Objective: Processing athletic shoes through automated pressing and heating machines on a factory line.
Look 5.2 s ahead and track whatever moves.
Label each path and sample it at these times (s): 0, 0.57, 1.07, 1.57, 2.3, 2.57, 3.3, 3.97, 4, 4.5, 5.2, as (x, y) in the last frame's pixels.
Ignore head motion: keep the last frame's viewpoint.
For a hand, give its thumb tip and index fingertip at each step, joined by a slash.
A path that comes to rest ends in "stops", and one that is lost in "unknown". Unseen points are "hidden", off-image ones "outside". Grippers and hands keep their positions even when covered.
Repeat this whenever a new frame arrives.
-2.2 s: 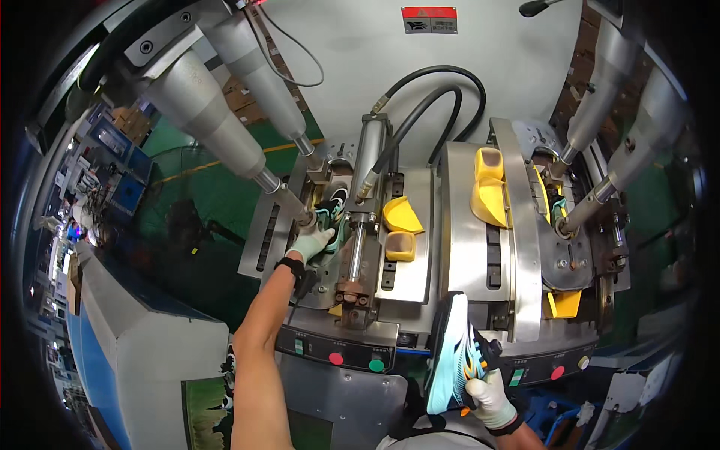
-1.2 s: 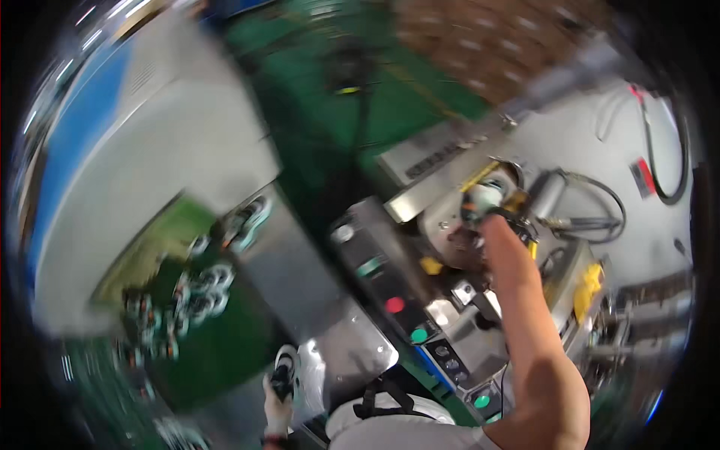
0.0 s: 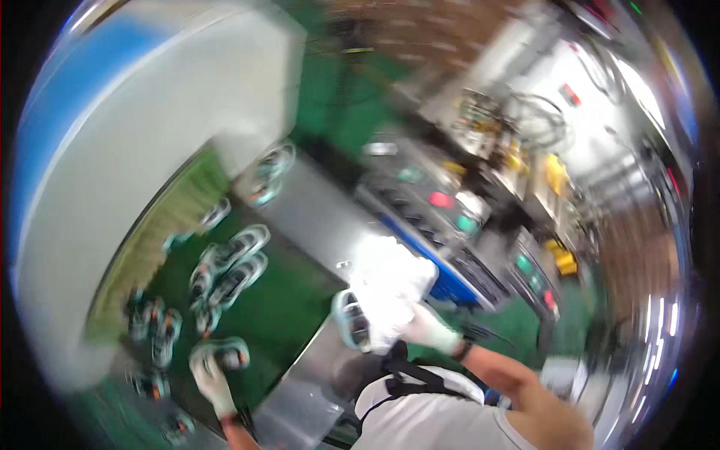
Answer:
black and mint sneaker: (352, 319) (352, 319) (352, 319) (352, 319) (352, 319) (352, 319) (349, 309) (531, 354) (539, 362) (566, 402) (569, 402)
black and mint sneaker: (558, 207) (558, 207) (558, 207) (521, 207) (432, 304) (380, 302) (376, 296) (543, 378) (546, 390) (543, 442) (555, 440)
black and mint sneaker: (222, 355) (539, 303) (577, 300) (555, 304) (520, 199) (546, 211) hidden hidden hidden hidden hidden
left hand: (212, 361)/(207, 354) (538, 277)/(560, 264) (544, 222)/(541, 209) (520, 206)/(511, 202) (405, 319)/(397, 309) (377, 320)/(364, 309) (361, 328)/(338, 316) (511, 357)/(520, 341) (519, 363)/(528, 348) (557, 400)/(566, 390) (621, 340)/(619, 331)
right hand: (386, 330)/(384, 297) (514, 316)/(510, 304) (571, 311)/(562, 300) (546, 320)/(541, 313) (515, 205)/(517, 207) (537, 211)/(534, 213) (372, 315)/(383, 295) (536, 379)/(530, 380) (538, 391)/(533, 392) (539, 433)/(534, 447) (613, 414)/(620, 399)

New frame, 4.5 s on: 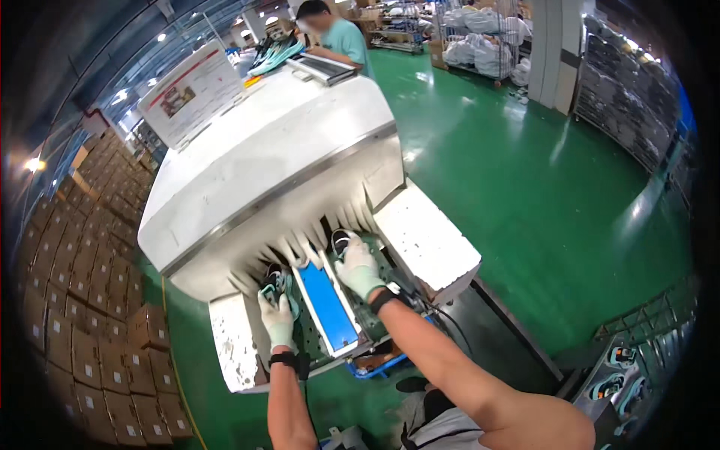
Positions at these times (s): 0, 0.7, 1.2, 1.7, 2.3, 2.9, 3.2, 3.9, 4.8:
black and mint sneaker: (345, 247) (337, 261) (337, 261) (337, 261) (337, 261) (337, 261) (337, 261) hidden hidden
left hand: (288, 299)/(265, 291) outside (220, 404)/(206, 389) (276, 412)/(268, 400) outside outside unknown
right hand: (340, 265)/(357, 239) (214, 295)/(182, 297) (306, 334)/(298, 321) (295, 398)/(282, 389) outside outside unknown

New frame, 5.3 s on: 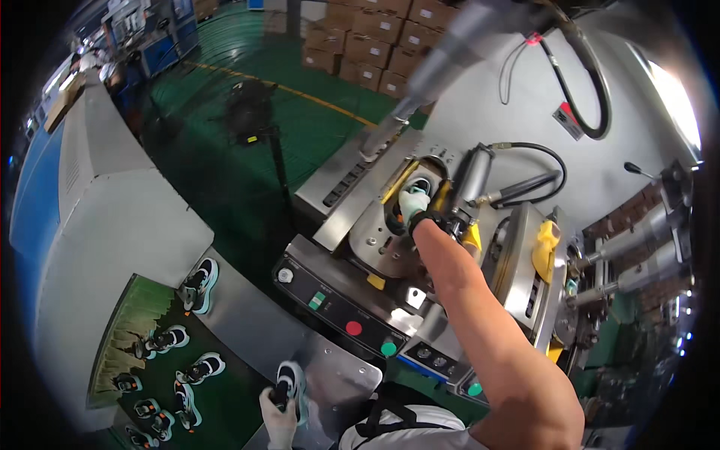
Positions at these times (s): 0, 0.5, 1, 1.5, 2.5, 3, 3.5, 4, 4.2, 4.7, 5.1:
black and mint sneaker: (289, 390) (288, 416) (295, 418) (295, 418) (295, 418) (295, 418) (295, 418) (295, 418) (295, 418) (287, 400) (430, 420)
black and mint sneaker: (571, 287) (571, 287) (571, 287) (571, 287) (571, 287) (537, 294) (463, 404) (321, 400) (327, 400) (317, 393) (451, 444)
black and mint sneaker: (417, 193) (412, 199) (404, 200) (404, 200) hidden hidden hidden hidden hidden hidden hidden
black and mint sneaker: (141, 438) (141, 438) (141, 438) (157, 441) (545, 424) (542, 419) (536, 292) (540, 298) (546, 315) hidden hidden
left hand: (298, 394)/(278, 381) (305, 415)/(288, 412) (190, 429)/(180, 433) (172, 434)/(170, 432) (537, 321)/(535, 300) (532, 280)/(526, 273) (408, 405)/(405, 395) (328, 404)/(312, 394) (339, 411)/(318, 398) (304, 414)/(284, 400) (411, 434)/(412, 408)
right hand: (422, 185)/(428, 186) (406, 181)/(406, 184) (407, 328)/(415, 291) (350, 395)/(353, 365) (513, 430)/(510, 420) (512, 435)/(513, 425) (526, 283)/(532, 284) (532, 297)/(535, 285) (440, 368)/(463, 347) (321, 402)/(336, 388) (427, 445)/(428, 437)

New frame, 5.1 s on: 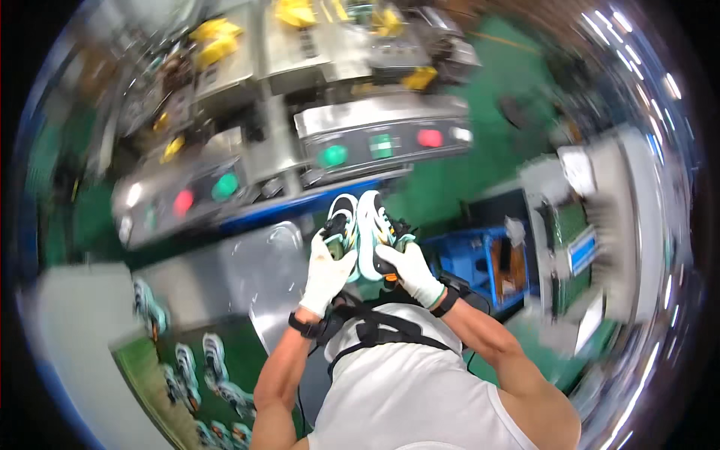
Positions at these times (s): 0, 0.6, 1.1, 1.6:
black and mint sneaker: (341, 231) (591, 224) (595, 213) hidden
black and mint sneaker: (378, 234) (591, 276) (606, 260) hidden
left hand: (350, 260)/(325, 237) (568, 229)/(578, 206) (499, 245)/(499, 236) (190, 351)/(183, 354)
right hand: (376, 257)/(374, 248) (574, 276)/(580, 288) (546, 231)/(554, 221) (402, 229)/(402, 217)

